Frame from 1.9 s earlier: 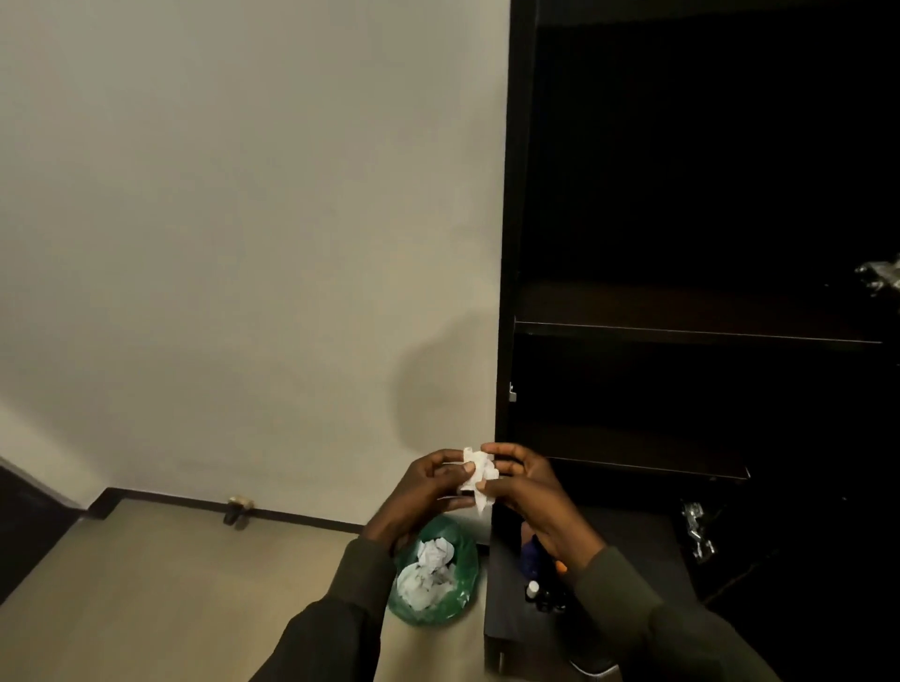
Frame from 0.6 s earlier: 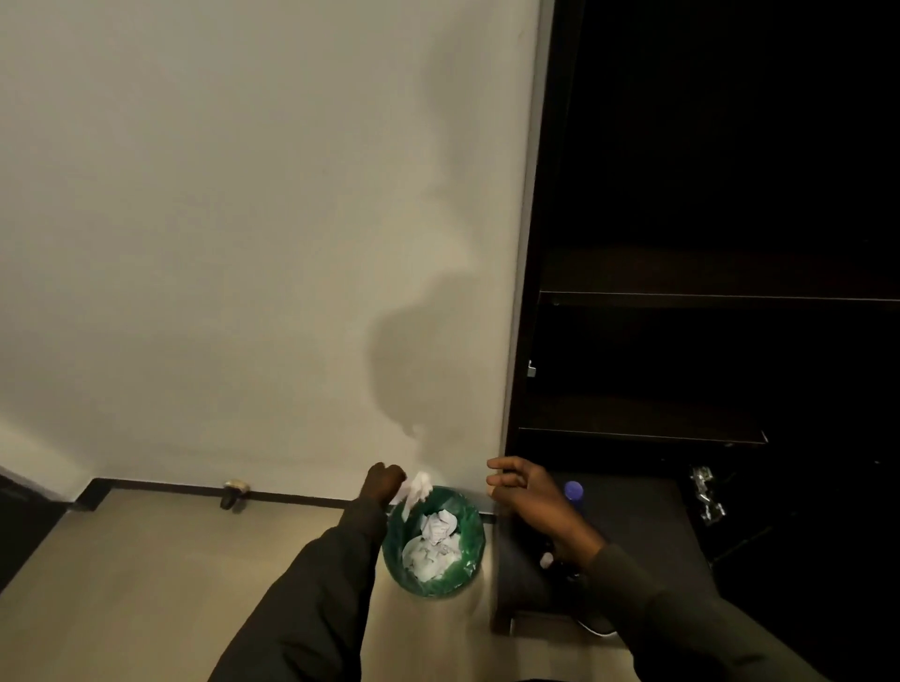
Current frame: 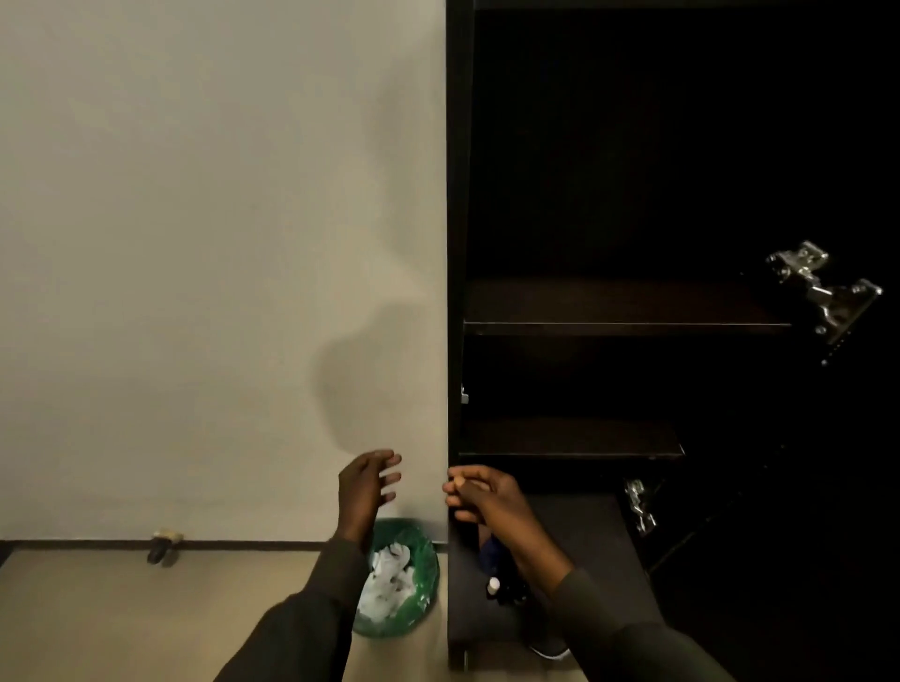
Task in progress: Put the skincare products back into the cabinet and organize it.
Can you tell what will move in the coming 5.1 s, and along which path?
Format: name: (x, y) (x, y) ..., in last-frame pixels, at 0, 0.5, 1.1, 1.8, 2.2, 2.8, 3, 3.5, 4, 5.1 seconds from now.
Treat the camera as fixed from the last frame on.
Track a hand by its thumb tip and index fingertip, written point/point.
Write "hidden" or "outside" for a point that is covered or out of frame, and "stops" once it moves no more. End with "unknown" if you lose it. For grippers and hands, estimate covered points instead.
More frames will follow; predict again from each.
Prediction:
larger blue Nivea lotion bottle: (495, 558) (495, 558) (495, 558) (495, 558) (495, 558) (499, 547) (500, 547) (501, 532) (516, 520) (633, 266)
smaller blue Nivea lotion bottle: (516, 524) (516, 524) (516, 524) (516, 524) (516, 524) (517, 527) (522, 522) (542, 502) (600, 547) (731, 263)
left hand: (384, 460)/(398, 457) (399, 378)/(435, 383) (413, 358)/(458, 364) (499, 531)/(493, 502) (509, 531)/(513, 515) (517, 545)/(518, 536) (507, 550)/(513, 537) (503, 516)/(510, 492) (513, 513)/(518, 487) (676, 182)/(722, 100)
right hand: (457, 483)/(447, 476) (509, 447)/(495, 434) (667, 397)/(643, 375) (552, 522)/(548, 511) (537, 534)/(527, 510) (521, 522)/(519, 519) (529, 506)/(525, 519) (556, 496)/(548, 472) (616, 534)/(613, 512) (783, 206)/(791, 128)

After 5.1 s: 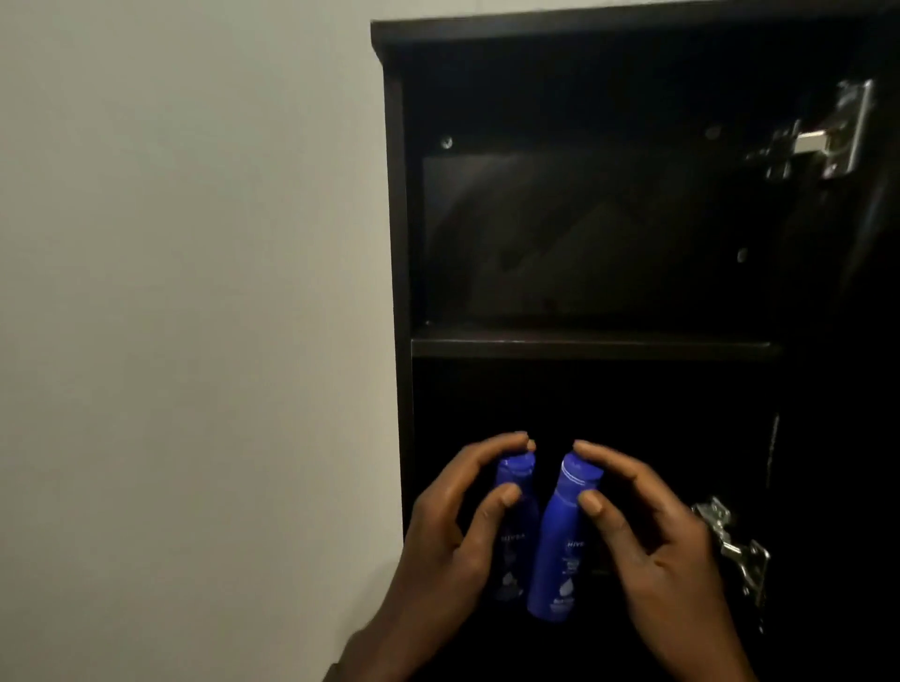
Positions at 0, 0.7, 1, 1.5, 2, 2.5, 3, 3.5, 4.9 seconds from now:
larger blue Nivea lotion bottle: (513, 532) (485, 264) (477, 276) (468, 284) (467, 298) (464, 302) (465, 306) hidden (455, 336)
smaller blue Nivea lotion bottle: (562, 540) (544, 246) (519, 265) (510, 274) (509, 274) (504, 272) (501, 271) (502, 272) (495, 338)
left hand: (511, 482)/(525, 438) (499, 175)/(501, 150) (503, 201)/(494, 171) (485, 213)/(479, 191) (476, 227)/(469, 195) (476, 229)/(468, 197) (481, 247)/(470, 194) (486, 254)/(470, 180) (478, 565)/(474, 532)
right hand: (585, 501)/(576, 452) (561, 176)/(563, 150) (527, 200)/(525, 180) (515, 219)/(515, 191) (504, 276)/(522, 200) (498, 271)/(518, 202) (493, 281)/(521, 229) (495, 297)/(528, 263) (508, 608)/(519, 545)

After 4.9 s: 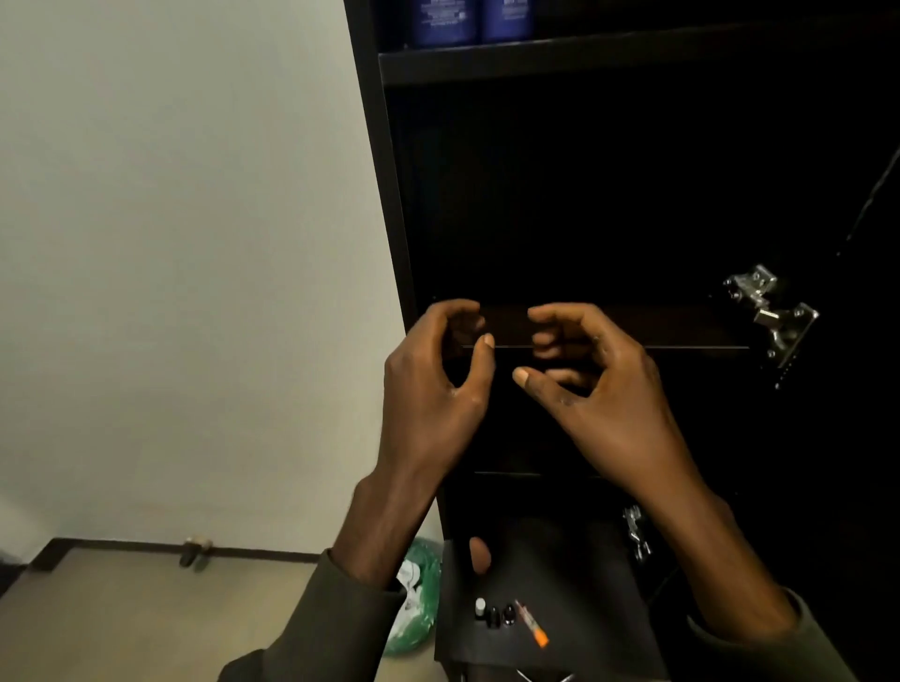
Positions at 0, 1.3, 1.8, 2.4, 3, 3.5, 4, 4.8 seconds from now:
peach rounded squeeze bottle: (480, 555) (480, 547) (483, 551) (485, 543) (500, 528) (510, 511) (537, 382) outside
slim tube with orange cap: (533, 626) (533, 626) (526, 608) (528, 610) (535, 559) (543, 524) (571, 391) outside
left hand: (486, 337)/(480, 306) (473, 563)/(476, 530) (484, 564)/(491, 550) (482, 556)/(490, 543) (501, 529)/(490, 516) (507, 509)/(500, 491) (531, 369)/(514, 335) outside
right hand: (519, 375)/(533, 314) (542, 606)/(539, 590) (523, 609)/(538, 607) (528, 617)/(528, 603) (537, 587)/(539, 572) (542, 557)/(545, 532) (569, 429)/(572, 396) outside

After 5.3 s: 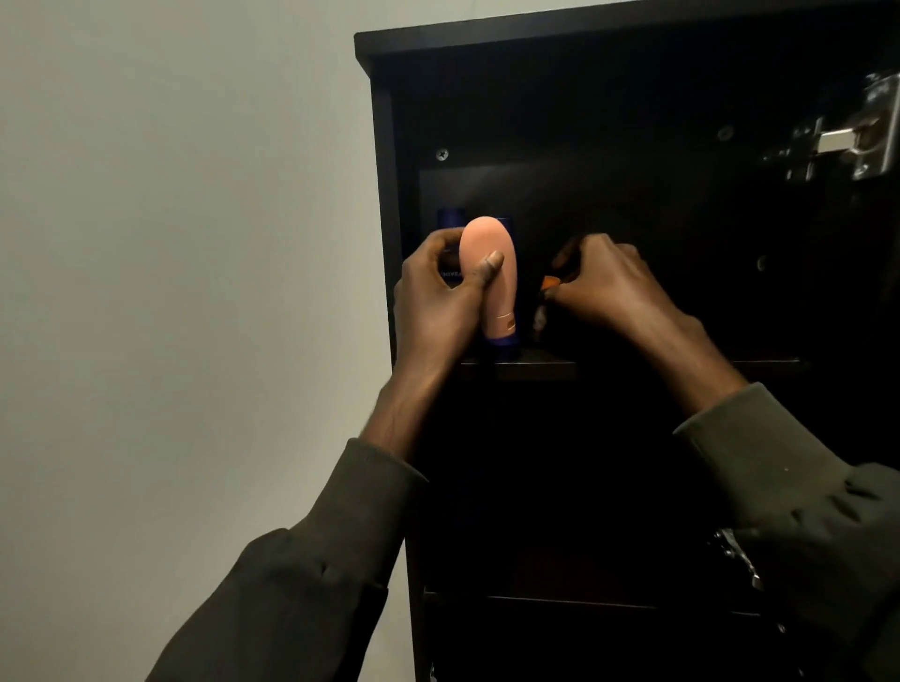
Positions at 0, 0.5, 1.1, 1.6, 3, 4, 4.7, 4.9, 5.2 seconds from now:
peach rounded squeeze bottle: (489, 276) (504, 278) (505, 280) (554, 271) (566, 292) (563, 356) stops
slim tube with orange cap: (544, 305) (534, 305) (533, 306) hidden (535, 305) (532, 321) stops
left hand: (497, 251)/(466, 229) (507, 254)/(481, 232) (511, 255)/(484, 234) (554, 254)/(537, 222) (528, 277)/(525, 272) (495, 526)/(517, 544) outside outside outside
right hand: (542, 282)/(555, 259) (549, 305)/(541, 273) (557, 272)/(564, 238) (550, 289)/(558, 240) (564, 297)/(602, 255) (564, 542)/(575, 503) outside outside outside

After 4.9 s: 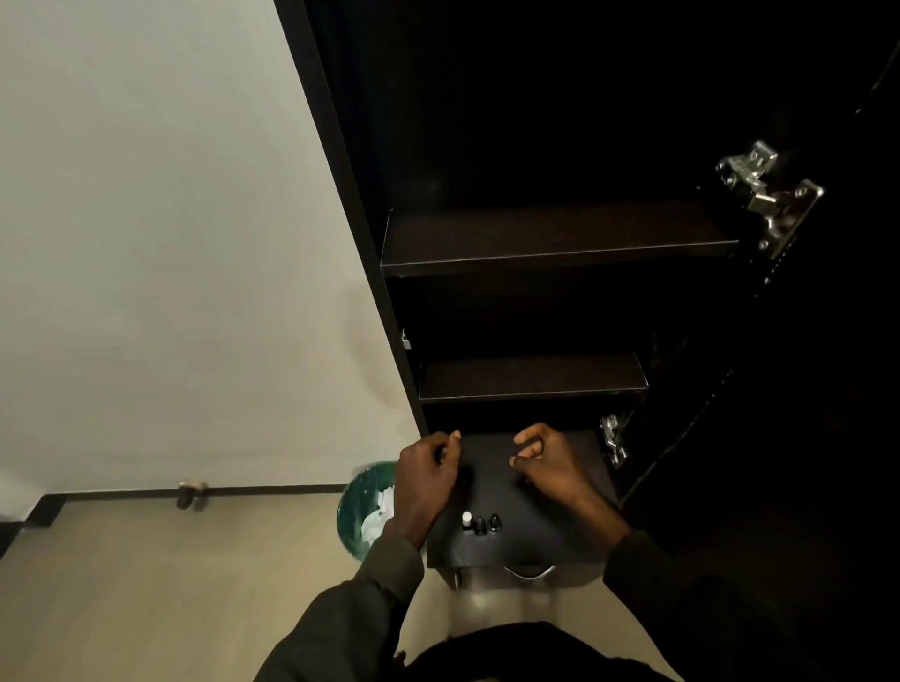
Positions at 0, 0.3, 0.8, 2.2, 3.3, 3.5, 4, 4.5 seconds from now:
small dark bottle with white cap: (467, 522) (467, 522) (467, 522) hidden hidden hidden hidden (501, 100)
small dark bottle with pink label: (481, 527) (481, 527) (481, 527) (471, 516) (468, 474) (471, 455) (499, 339) (538, 114)
small dark bottle with pale blue label: (495, 523) (495, 523) (495, 523) (490, 519) (489, 481) (492, 461) (521, 345) (572, 131)
left hand: (455, 432)/(455, 461) (455, 492)/(462, 494) (465, 521)/(468, 498) (477, 524)/(481, 514) (470, 484)/(474, 482) (475, 461)/(476, 450) (505, 349)/(511, 331) (525, 152)/(543, 87)
right hand: (512, 463)/(518, 446) (520, 506)/(512, 490) (511, 519)/(504, 503) (486, 523)/(488, 518) (494, 492)/(495, 485) (496, 473)/(493, 460) (517, 354)/(520, 325) (579, 144)/(569, 99)

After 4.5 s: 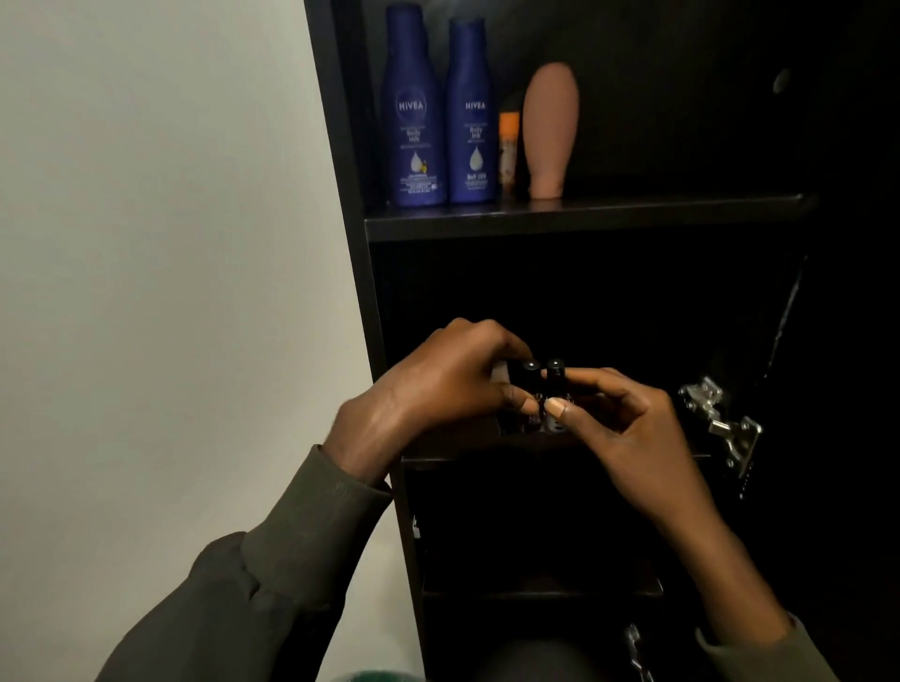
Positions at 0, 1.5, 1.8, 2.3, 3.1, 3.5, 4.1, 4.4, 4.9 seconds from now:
small dark bottle with white cap: (505, 382) (521, 149) (525, 143) (566, 122) (565, 121) (567, 121) (587, 115) (625, 89) (670, 124)
small dark bottle with pink label: (530, 392) (551, 143) (554, 135) (600, 104) (628, 170) stops
small dark bottle with pale blue label: (555, 395) (587, 170) stops
left hand: (523, 398)/(535, 351) (550, 132)/(550, 121) (553, 124)/(556, 107) (600, 113)/(597, 109) (596, 136)/(587, 130) (588, 141)/(594, 134) (610, 118)/(623, 93) (656, 84)/(660, 21) (656, 15)/(647, 26)
right hand: (561, 407)/(553, 369) (587, 150)/(609, 131) (601, 111)/(605, 74) (594, 152)/(609, 81) (612, 177)/(640, 145) (611, 179)/(639, 145) (613, 160)/(623, 105) (612, 144)/(633, 93) (656, 148)/(680, 120)

